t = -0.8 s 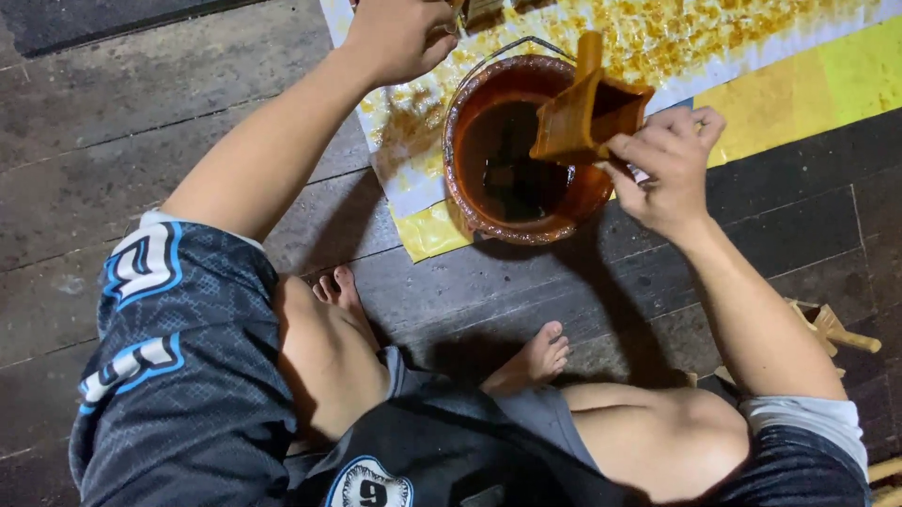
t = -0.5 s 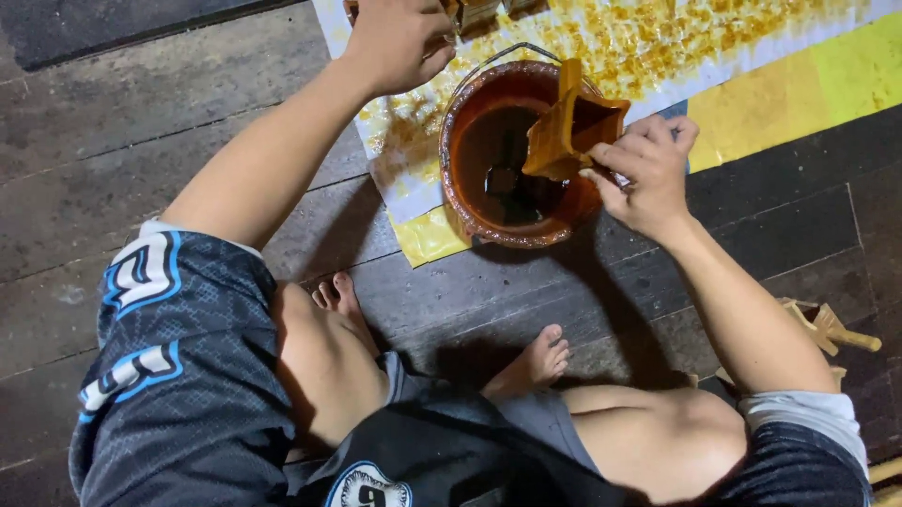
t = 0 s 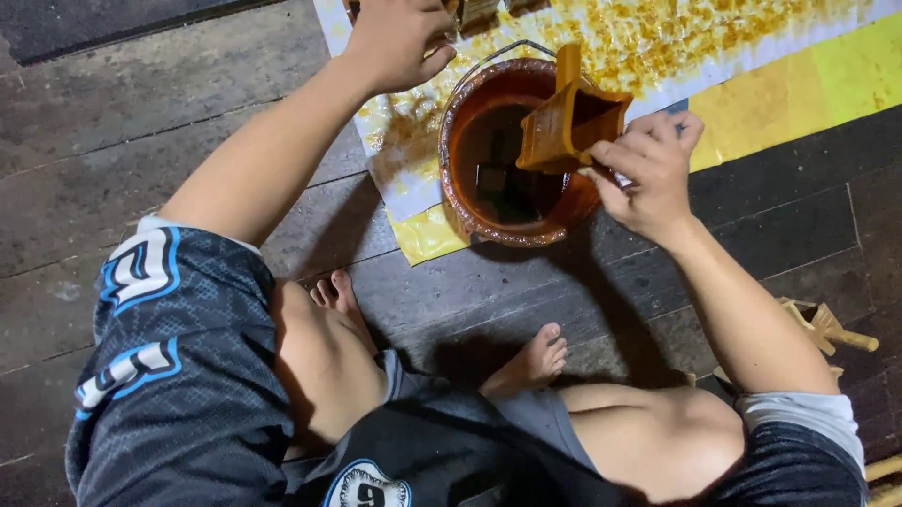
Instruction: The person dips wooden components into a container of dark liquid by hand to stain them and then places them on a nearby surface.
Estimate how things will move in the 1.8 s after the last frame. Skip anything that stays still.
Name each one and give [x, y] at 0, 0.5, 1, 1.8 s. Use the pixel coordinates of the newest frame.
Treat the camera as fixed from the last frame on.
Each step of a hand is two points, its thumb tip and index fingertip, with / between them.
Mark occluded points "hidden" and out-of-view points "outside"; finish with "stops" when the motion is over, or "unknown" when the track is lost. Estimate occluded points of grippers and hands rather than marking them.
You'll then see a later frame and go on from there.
stained wooden cup-shaped holder with pegs: [569, 125] [580, 118] [597, 109] [604, 106]
right hand: [582, 166]/[589, 156] [604, 151]/[620, 134] [626, 136]/[641, 119] [635, 135]/[653, 116]

